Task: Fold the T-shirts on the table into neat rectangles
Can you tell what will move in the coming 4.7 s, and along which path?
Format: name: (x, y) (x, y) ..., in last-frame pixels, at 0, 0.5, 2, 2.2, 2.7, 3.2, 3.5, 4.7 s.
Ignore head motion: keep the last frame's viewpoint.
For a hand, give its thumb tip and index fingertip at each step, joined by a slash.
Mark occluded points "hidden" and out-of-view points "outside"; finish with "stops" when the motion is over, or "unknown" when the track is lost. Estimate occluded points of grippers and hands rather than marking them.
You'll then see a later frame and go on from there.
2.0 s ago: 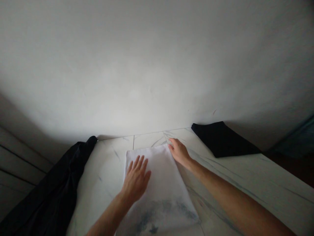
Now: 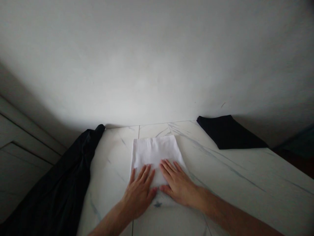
white T-shirt with blue print: (157, 169) (159, 171) (161, 181) (160, 180) (160, 178) stops
left hand: (153, 183)/(154, 166) (113, 204)/(116, 200) (150, 160)/(148, 148) (148, 154)/(146, 144) (146, 151)/(142, 144) (137, 145)/(134, 145) (139, 147)/(137, 147) (141, 145)/(145, 147)
right hand: (161, 182)/(159, 162) (199, 198)/(195, 181) (162, 156)/(165, 143) (161, 154)/(163, 142) (164, 152)/(164, 142) (170, 144)/(174, 142) (169, 143)/(170, 142) (173, 145)/(169, 143)

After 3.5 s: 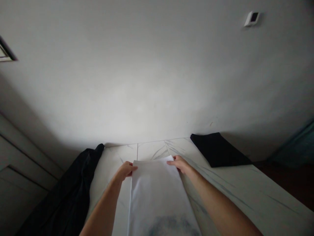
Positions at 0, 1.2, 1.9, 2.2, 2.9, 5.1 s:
white T-shirt with blue print: (159, 199) (159, 200) (257, 193) (241, 155) (217, 154) (221, 156)
left hand: (138, 168)/(136, 168) (140, 167)/(144, 168) (216, 155)/(226, 158) (212, 136)/(220, 138) (192, 135)/(192, 135) outside
right hand: (166, 163)/(168, 161) (171, 165)/(167, 162) (266, 161)/(261, 157) (250, 136)/(247, 135) (220, 133)/(220, 135) (168, 183)/(163, 173)

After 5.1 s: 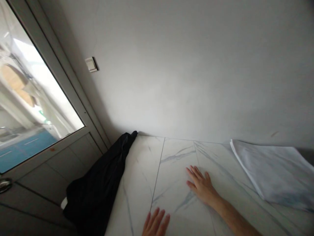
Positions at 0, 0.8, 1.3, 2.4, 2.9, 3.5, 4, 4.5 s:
black T-shirt with striped collar lining: (98, 190) (104, 187) (119, 172) (111, 177) (108, 219) (198, 199) (189, 177) (184, 178)
left hand: outside/(170, 217) (134, 204)/(141, 203) (119, 160)/(121, 158) (111, 145)/(114, 146) unknown
right hand: (190, 180)/(187, 169) (154, 163)/(153, 157) (129, 143)/(133, 137) (151, 152)/(152, 143) (149, 218)/(150, 206) (261, 145)/(273, 149) (218, 142)/(215, 138) (166, 162)/(163, 156)

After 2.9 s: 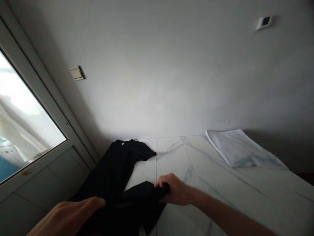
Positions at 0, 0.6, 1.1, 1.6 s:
black T-shirt with striped collar lining: (125, 213) (194, 169) (182, 167) (179, 168)
right hand: (160, 202)/(159, 192) (222, 126)/(228, 127) (198, 134)/(195, 132) (162, 158)/(159, 153)

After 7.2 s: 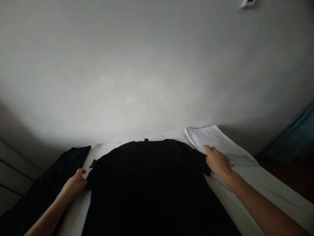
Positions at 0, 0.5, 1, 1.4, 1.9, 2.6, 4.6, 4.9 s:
black T-shirt with striped collar lining: (152, 190) (151, 178) (146, 184) (146, 184) (147, 176) (148, 174) (146, 188) (147, 181)
left hand: (85, 179)/(86, 173) (125, 146)/(123, 146) (113, 163)/(121, 159) (113, 157)/(117, 156) (117, 144)/(118, 147) (108, 150)/(106, 154) (94, 155)/(98, 151) (126, 150)/(126, 145)
right hand: (211, 154)/(206, 149) (163, 140)/(164, 140) (169, 162)/(167, 158) (162, 156)/(162, 158) (160, 138)/(158, 136) (172, 144)/(175, 144) (196, 150)/(194, 149) (163, 144)/(160, 141)

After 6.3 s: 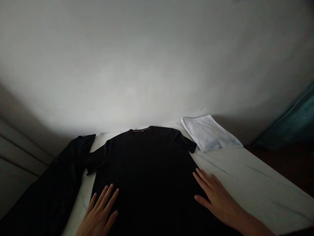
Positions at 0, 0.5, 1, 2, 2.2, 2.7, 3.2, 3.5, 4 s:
black T-shirt with striped collar lining: (150, 182) (149, 184) (149, 177) (145, 163) (146, 164) (146, 164) (146, 163) (145, 166) (143, 172)
left hand: (114, 211)/(118, 190) (110, 230)/(113, 206) (159, 165)/(161, 154) (174, 135)/(170, 130) (174, 135)/(170, 129) (178, 136)/(173, 131) (178, 136)/(174, 130) (175, 136)/(173, 130) (120, 165)/(121, 155)
right hand: (194, 194)/(190, 172) (201, 203)/(199, 180) (214, 189)/(210, 181) (191, 132)/(190, 129) (191, 132)/(192, 126) (192, 138)/(192, 128) (187, 136)/(188, 125) (194, 138)/(192, 127) (145, 142)/(142, 135)

